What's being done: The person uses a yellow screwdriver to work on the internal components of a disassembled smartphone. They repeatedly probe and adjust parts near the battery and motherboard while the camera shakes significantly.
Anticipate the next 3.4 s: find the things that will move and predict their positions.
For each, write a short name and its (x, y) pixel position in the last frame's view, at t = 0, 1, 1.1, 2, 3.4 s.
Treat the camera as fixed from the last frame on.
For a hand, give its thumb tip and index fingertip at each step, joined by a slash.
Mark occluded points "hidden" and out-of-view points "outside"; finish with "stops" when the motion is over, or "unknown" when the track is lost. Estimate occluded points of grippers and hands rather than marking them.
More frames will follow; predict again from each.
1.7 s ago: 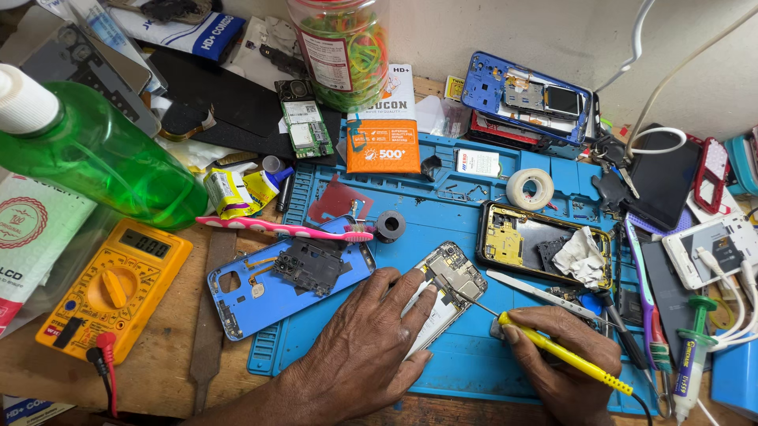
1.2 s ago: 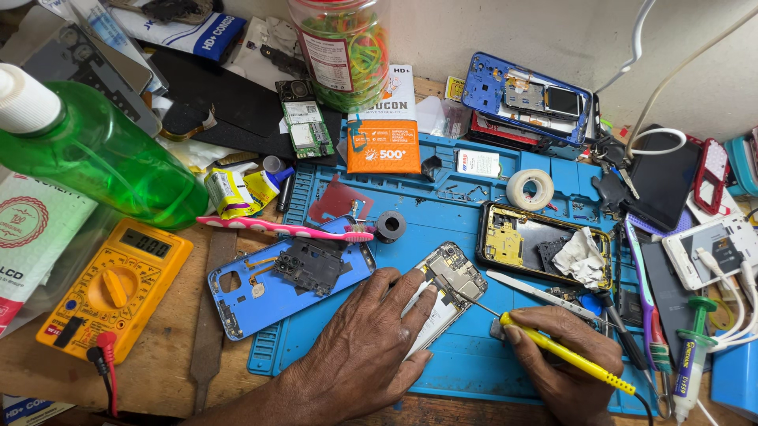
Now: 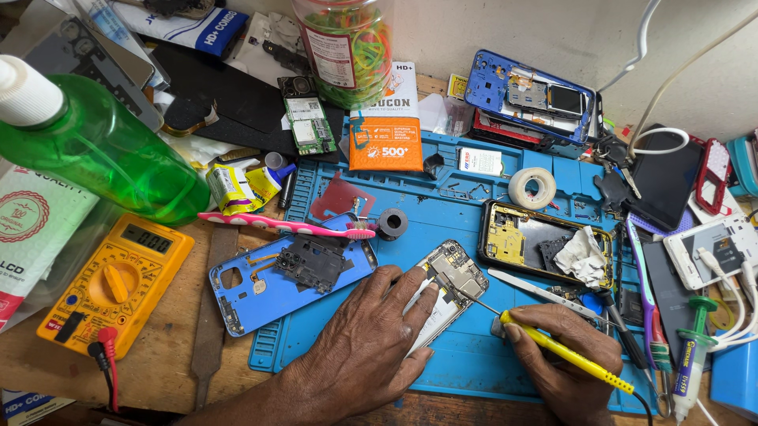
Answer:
yellow screwdriver-like soldering iron: (557, 348) (569, 350) (587, 344) outside outside
left hand: (425, 360)/(427, 291) (425, 362)/(428, 291) (426, 362)/(428, 293) (381, 413)/(368, 340) (384, 410)/(360, 336)
right hand: (513, 324)/(516, 313) (522, 326)/(523, 314) (541, 320)/(544, 309) (484, 421)/(486, 405) (445, 405)/(451, 390)

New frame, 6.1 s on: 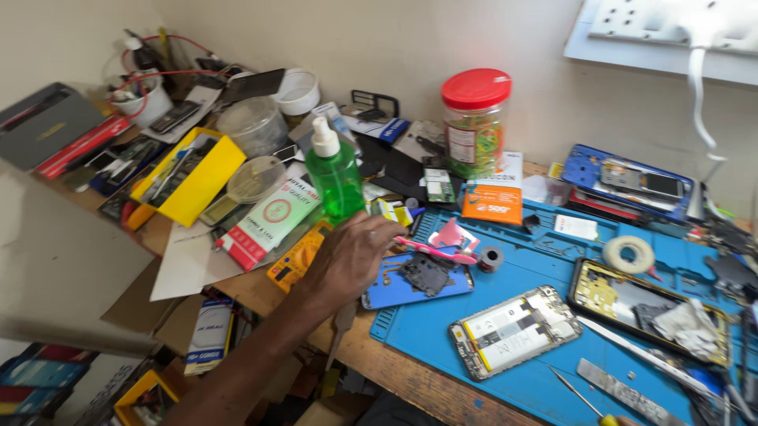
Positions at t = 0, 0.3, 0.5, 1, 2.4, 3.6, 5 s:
yellow screwdriver-like soldering iron: hidden outside outside outside (627, 402) outside outside
pink and white toothbrush: (424, 248) (443, 249) (440, 224) (417, 238) stops
small solder wire spool: (489, 259) (489, 259) (489, 259) hidden (537, 332) (457, 366) hidden
left hand: (390, 242)/(400, 230) (432, 240)/(445, 240) (428, 231)/(431, 222) (505, 264)/(520, 256) (523, 353)/(516, 330) (481, 317)/(493, 320) (548, 408)/(548, 383)

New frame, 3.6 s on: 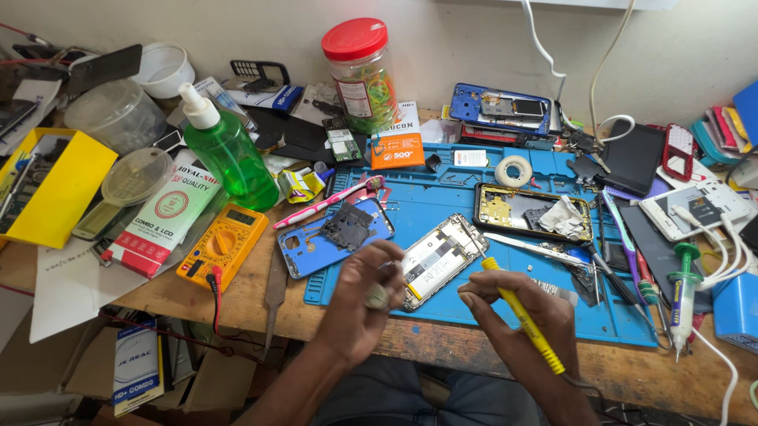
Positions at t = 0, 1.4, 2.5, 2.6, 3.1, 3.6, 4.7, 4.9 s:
yellow screwdriver-like soldering iron: (519, 309) (501, 321) (528, 326) (528, 325) (525, 323) (577, 306) (542, 297) (539, 294)
left hand: (386, 247)/(400, 248) (456, 305)/(453, 285) (463, 299)/(465, 290) (458, 298)/(456, 293) (466, 299)/(464, 290) (444, 257)/(439, 251) (449, 248)/(446, 244) (449, 248)/(449, 244)
right hand: (465, 299)/(477, 275) (461, 308)/(468, 285) (479, 313)/(490, 291) (481, 311)/(492, 288) (478, 309)/(490, 287) (552, 289)/(553, 259) (524, 292)/(528, 272) (521, 289)/(525, 268)

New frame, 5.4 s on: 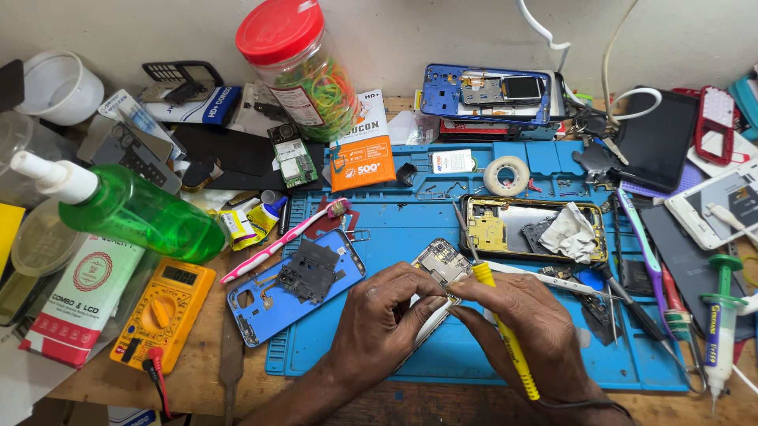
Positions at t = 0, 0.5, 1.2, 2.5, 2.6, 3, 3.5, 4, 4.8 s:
yellow screwdriver-like soldering iron: (502, 323) (615, 357) outside outside outside outside outside outside (608, 408)
left hand: (440, 303)/(435, 297) (455, 349)/(445, 345) (458, 350)/(462, 349) (464, 368)/(455, 369) (462, 367)/(455, 368) (463, 369)/(456, 367) (463, 368)/(457, 367) (465, 369)/(460, 368) (426, 322)/(432, 303)
right hand: (454, 316)/(461, 283) (547, 333)/(576, 304) (558, 419)/(570, 397) (552, 413)/(560, 394) (550, 416)/(560, 397) (545, 419)/(553, 396) outside/(553, 407) outside/(549, 409) (577, 385)/(587, 371)

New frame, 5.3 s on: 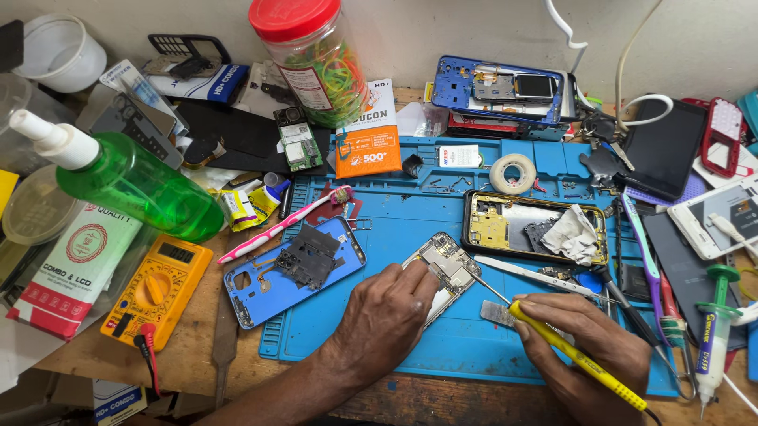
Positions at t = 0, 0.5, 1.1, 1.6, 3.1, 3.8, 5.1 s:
yellow screwdriver-like soldering iron: (568, 350) (572, 328) (547, 336) (540, 334) (533, 333) (529, 340) (540, 330)
left hand: (421, 298)/(421, 295) (425, 290)/(428, 283) (429, 289)/(427, 288) (431, 288)/(429, 287) (429, 290)/(429, 286) (432, 288)/(429, 286) (372, 344)/(364, 337)
right hand: (520, 326)/(526, 301) (525, 308)/(530, 280) (502, 314)/(506, 293) (497, 313)/(501, 292) (492, 316)/(493, 294) (491, 322)/(491, 301) (498, 306)/(502, 289)

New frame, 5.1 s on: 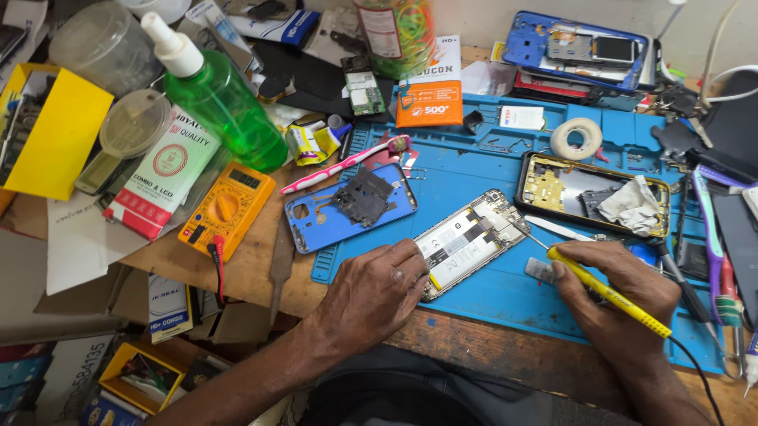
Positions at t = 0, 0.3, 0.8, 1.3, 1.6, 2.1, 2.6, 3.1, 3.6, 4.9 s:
yellow screwdriver-like soldering iron: (602, 289) (589, 317) (532, 344) (536, 347) (529, 351) (515, 362) (508, 365) (504, 364) (504, 365) (513, 360)
left hand: (426, 285)/(420, 277) (413, 292)/(410, 280) (408, 299)/(417, 277) (406, 302)/(415, 281) (404, 301)/(413, 285) stops
right hand: (557, 263)/(565, 246) (539, 290)/(548, 272) (491, 319)/(497, 299) (494, 319)/(500, 299) (488, 322)/(494, 303) (474, 333)/(479, 312) (469, 336)/(472, 315) (470, 337)/(470, 313) (469, 336)/(469, 314) (474, 330)/(479, 313)

